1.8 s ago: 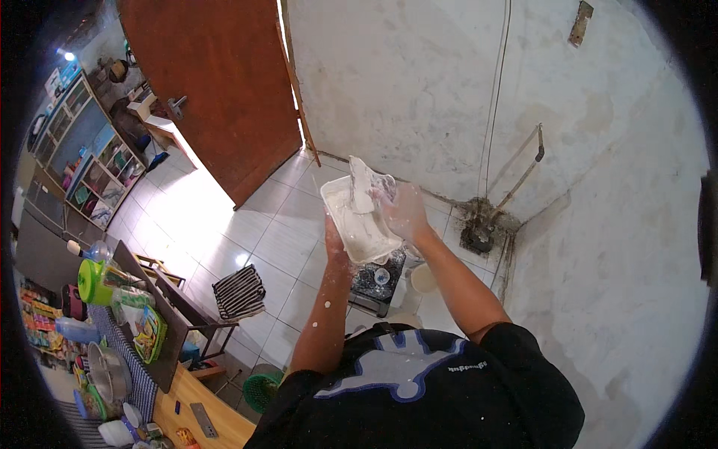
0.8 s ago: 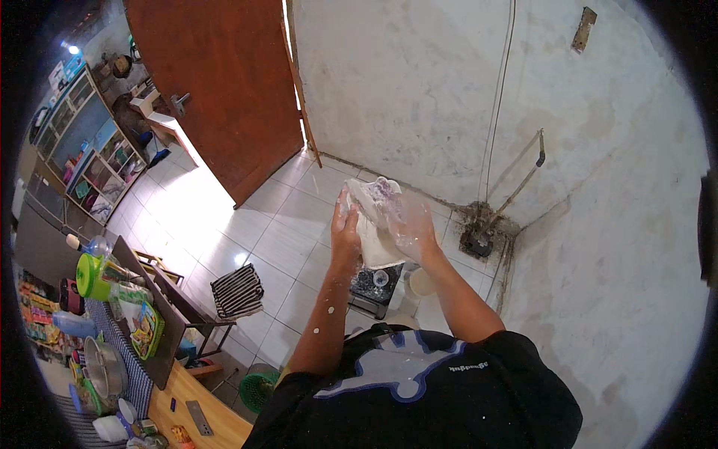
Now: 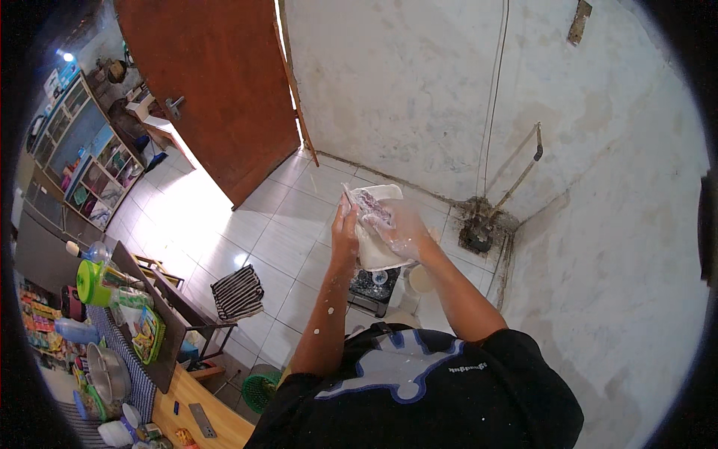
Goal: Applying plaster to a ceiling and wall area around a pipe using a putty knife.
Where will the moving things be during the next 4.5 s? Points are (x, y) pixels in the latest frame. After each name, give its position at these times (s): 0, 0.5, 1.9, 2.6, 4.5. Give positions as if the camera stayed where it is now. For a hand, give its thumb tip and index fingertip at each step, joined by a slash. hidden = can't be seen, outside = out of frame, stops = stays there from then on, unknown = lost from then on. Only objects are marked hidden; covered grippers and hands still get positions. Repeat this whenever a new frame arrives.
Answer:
plaster-covered red scraper: (370, 209) (377, 203) (373, 217) (377, 212) (396, 206)
left hand: (353, 207)/(350, 193) (360, 208)/(362, 192) (356, 207)/(359, 196) (360, 204)/(366, 194) (342, 210)/(368, 202)
right hand: (370, 219)/(375, 207) (379, 212)/(381, 188) (374, 222)/(375, 213) (374, 217)/(376, 207) (399, 208)/(414, 209)

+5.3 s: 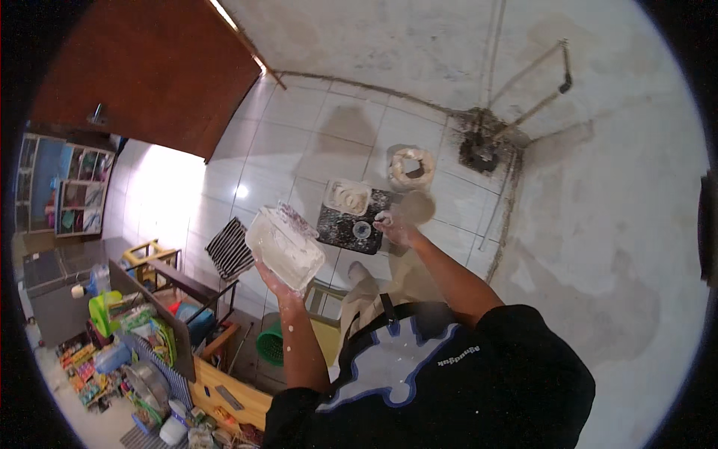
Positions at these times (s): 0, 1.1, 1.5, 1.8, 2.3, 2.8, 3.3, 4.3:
white plastic mixing tray: (285, 248) (300, 260) (313, 251) (320, 238) (365, 197) (366, 171) (358, 173) hidden
plaster-covered red scraper: (293, 220) (308, 240) (324, 230) (333, 217) (382, 187) (383, 167) (373, 168) hidden
small plastic scoop cup: (384, 219) (371, 203) (371, 201) (380, 192) (417, 179) hidden hidden hidden
left hand: (258, 253)/(272, 232) (272, 266)/(283, 250) (281, 254)/(293, 240) (294, 234)/(308, 224) (346, 189)/(354, 188) (348, 158)/(350, 163) (337, 160)/(342, 167) unknown
right hand: (379, 223)/(379, 218) (370, 211)/(373, 198) (373, 210)/(370, 199) (383, 203)/(388, 190) (419, 185)/(424, 179) (405, 187)/(407, 183) (411, 190)/(413, 182) (414, 174)/(418, 162)

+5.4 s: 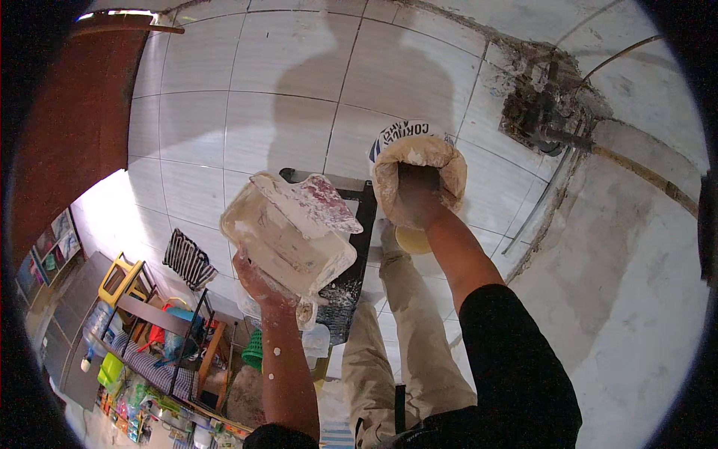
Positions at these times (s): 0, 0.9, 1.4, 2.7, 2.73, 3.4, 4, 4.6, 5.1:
white plastic mixing tray: (287, 237) (281, 258) (289, 292) outside outside outside outside outside outside
plaster-covered red scraper: (316, 204) (307, 220) (320, 253) hidden hidden hidden hidden hidden outside
small plastic scoop cup: hidden (401, 171) (429, 187) outside outside hidden hidden hidden outside
left hand: (237, 249)/(255, 226) (239, 266)/(259, 238) (231, 303)/(257, 270) outside outside outside outside outside outside
right hand: (362, 166)/(367, 148) (414, 174)/(411, 163) (449, 190)/(439, 173) unknown

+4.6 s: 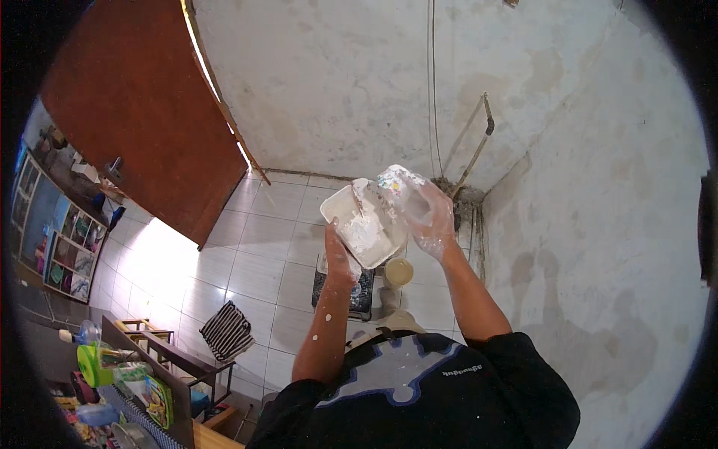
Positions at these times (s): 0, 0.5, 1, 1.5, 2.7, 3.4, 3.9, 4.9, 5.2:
white plastic mixing tray: (362, 226) (360, 220) (340, 257) (341, 261) (349, 255) (338, 231) (331, 236) (302, 274) (300, 280)
plaster-covered red scraper: (371, 200) (369, 196) (342, 247) (346, 257) (356, 243) (347, 205) (343, 197) (304, 245) (295, 250)
small plastic scoop cup: (397, 186) (432, 190) (384, 247) hidden (395, 236) (385, 182) (328, 211) (351, 229) (330, 225)
left hand: (336, 218)/(355, 206) (334, 222)/(345, 213) (321, 252)/(326, 255) (324, 254)/(327, 264) (329, 251)/(335, 255) (312, 234)/(324, 223) (305, 238)/(321, 223) (281, 286)/(289, 271) (283, 290)/(287, 275)
right hand: (400, 206)/(410, 183) (432, 196)/(436, 187) (381, 248)/(383, 246) (389, 267)/(389, 262) (394, 241)/(389, 237) (396, 184)/(395, 174) (336, 227)/(340, 202) (366, 224)/(358, 219) (343, 222)/(338, 210)

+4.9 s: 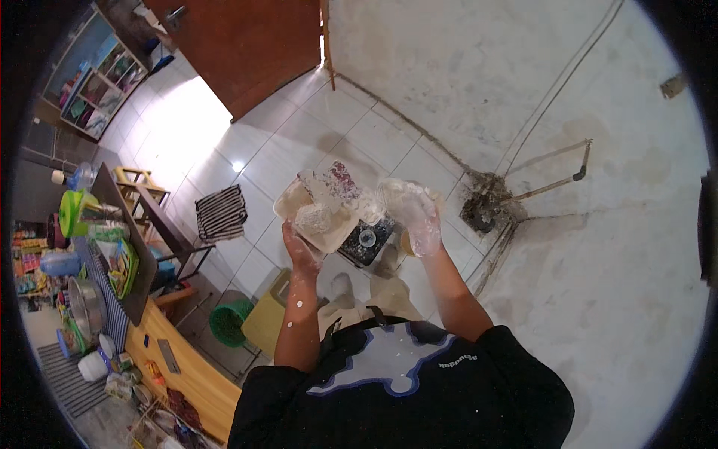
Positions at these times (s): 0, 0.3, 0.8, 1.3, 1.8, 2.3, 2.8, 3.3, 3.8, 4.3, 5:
white plastic mixing tray: (316, 214) (312, 218) (328, 211) (312, 221) (327, 230) (296, 269) (275, 351) (296, 365) (282, 355) (228, 318) (210, 165)
plaster-covered red scraper: (334, 184) (323, 184) (342, 174) (320, 188) (329, 201) (293, 239) (263, 333) (283, 350) (271, 338) (221, 295) (222, 142)
small plastic scoop cup: (394, 195) (376, 184) (353, 203) (381, 202) (386, 210) (363, 213) (375, 211) stops
olive green plastic stool: (273, 322) (273, 322) (273, 322) (273, 322) (273, 322) (273, 322) (273, 322) (280, 325) (273, 317) (239, 267) (278, 137)
left hand: (288, 218)/(305, 203) (288, 222)/(301, 205) (303, 211)/(319, 196) (289, 225)/(302, 212) (306, 242)/(314, 227) (276, 284)/(283, 267) (268, 368)/(266, 352) (288, 380)/(289, 367) (273, 370)/(276, 357) (216, 332)/(221, 316) (192, 167)/(206, 157)
right hand: (414, 200)/(408, 188) (393, 191)/(393, 171) (359, 220)/(364, 193) (400, 198)/(395, 193) (388, 212)/(392, 204) (373, 214)/(366, 212) (298, 300)/(295, 290) (289, 315)/(292, 296) (283, 302)/(281, 284) (256, 260)/(253, 241) (315, 126)/(308, 138)

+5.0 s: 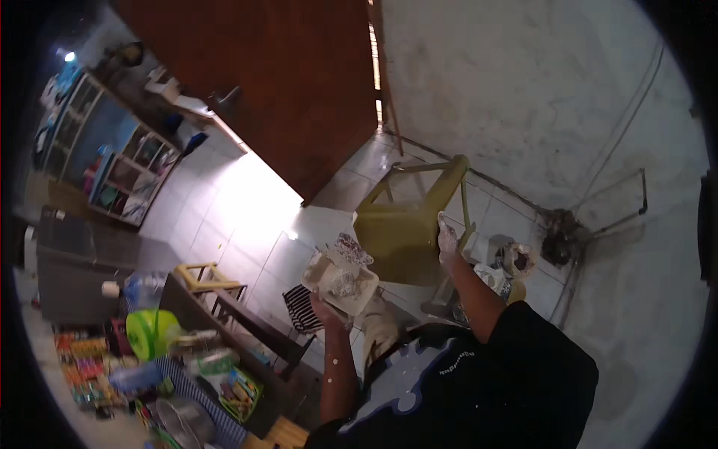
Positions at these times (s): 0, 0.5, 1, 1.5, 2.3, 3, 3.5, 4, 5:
white plastic mixing tray: (340, 282) (372, 198) (381, 177) (411, 161) (455, 117) (456, 82) (459, 80) (457, 76) (453, 73)
plaster-covered red scraper: (349, 253) (391, 186) (394, 173) (424, 161) (484, 106) (474, 56) (479, 52) (470, 69) (458, 68)
olive green plastic stool: (404, 233) (438, 211) (414, 210) (439, 193) (452, 157) stops
left hand: (318, 288)/(330, 271) (351, 191)/(365, 191) (371, 163)/(379, 172) (401, 145)/(406, 154) (437, 93)/(455, 107) (433, 64)/(457, 66) (435, 60)/(460, 63) (436, 58)/(463, 63) (432, 57)/(456, 61)
right hand: (442, 218)/(432, 228) (479, 208)/(468, 214) (460, 206)/(447, 211) (474, 186)/(471, 192) (487, 113)/(492, 114) (484, 61)/(490, 70) (480, 63)/(488, 72) (469, 70)/(481, 80) (462, 78)/(467, 78)

